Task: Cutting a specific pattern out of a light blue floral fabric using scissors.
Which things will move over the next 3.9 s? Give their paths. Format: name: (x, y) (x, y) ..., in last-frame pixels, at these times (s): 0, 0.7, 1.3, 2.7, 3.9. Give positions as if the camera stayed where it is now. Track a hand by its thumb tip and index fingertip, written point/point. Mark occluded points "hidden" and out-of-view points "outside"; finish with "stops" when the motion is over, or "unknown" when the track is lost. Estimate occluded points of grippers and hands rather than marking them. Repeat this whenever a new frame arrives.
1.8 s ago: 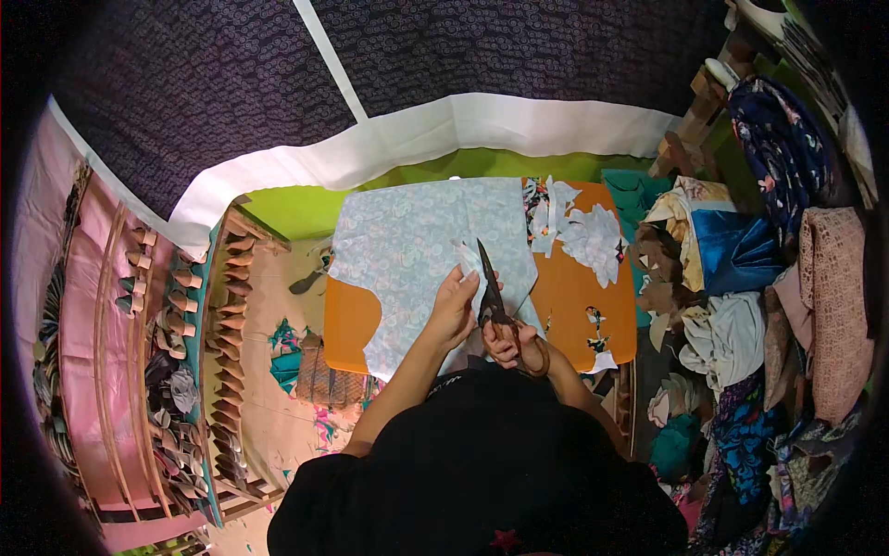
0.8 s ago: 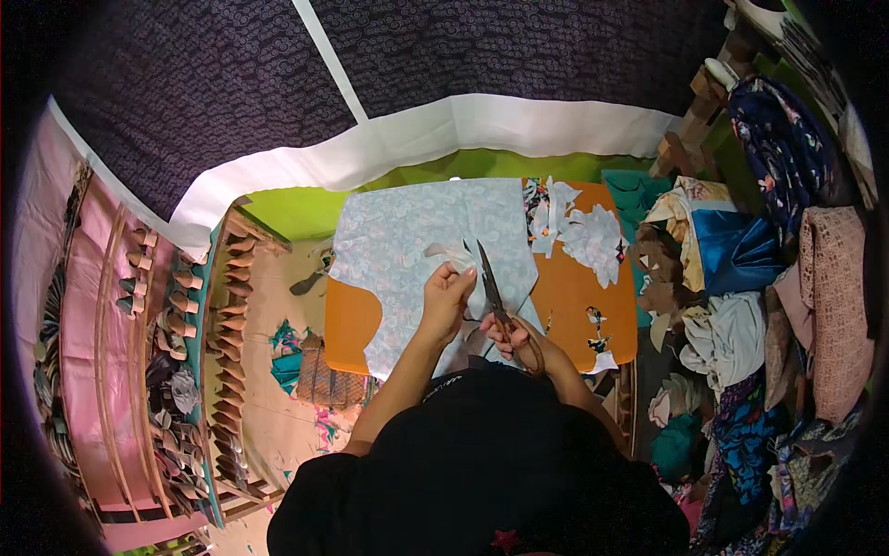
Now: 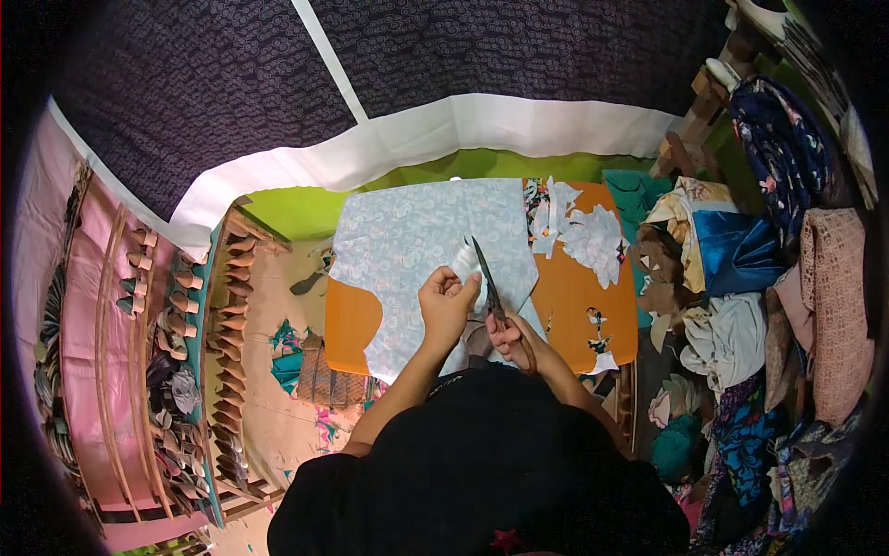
right hand: (492, 327)/(489, 328) (495, 341)/(490, 330) (496, 323)/(498, 334) (496, 334)/(496, 335) (508, 314)/(500, 330)

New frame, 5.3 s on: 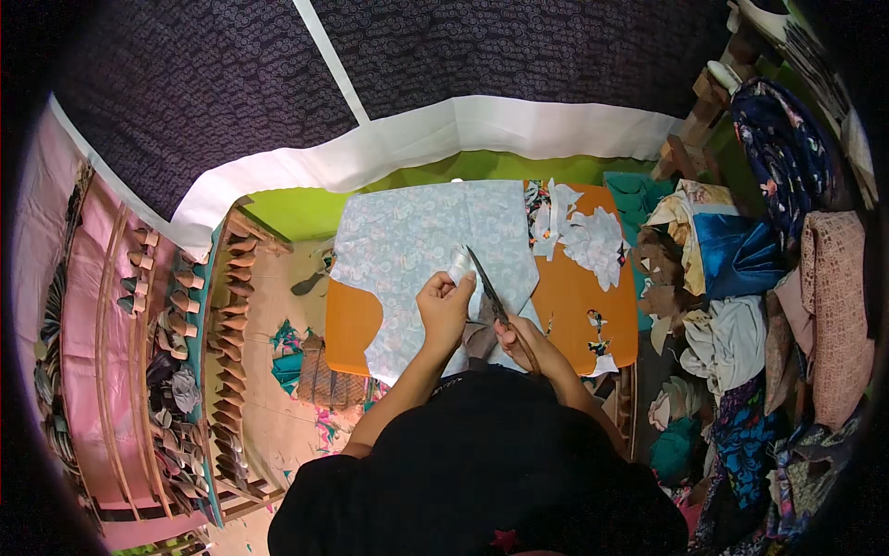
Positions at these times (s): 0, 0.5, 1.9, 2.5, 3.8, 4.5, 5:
right hand: (500, 341)/(500, 335) (511, 318)/(502, 333) (503, 333)/(508, 336) (507, 316)/(502, 331) (507, 318)/(507, 332) (502, 335)/(506, 335) (511, 319)/(503, 330)

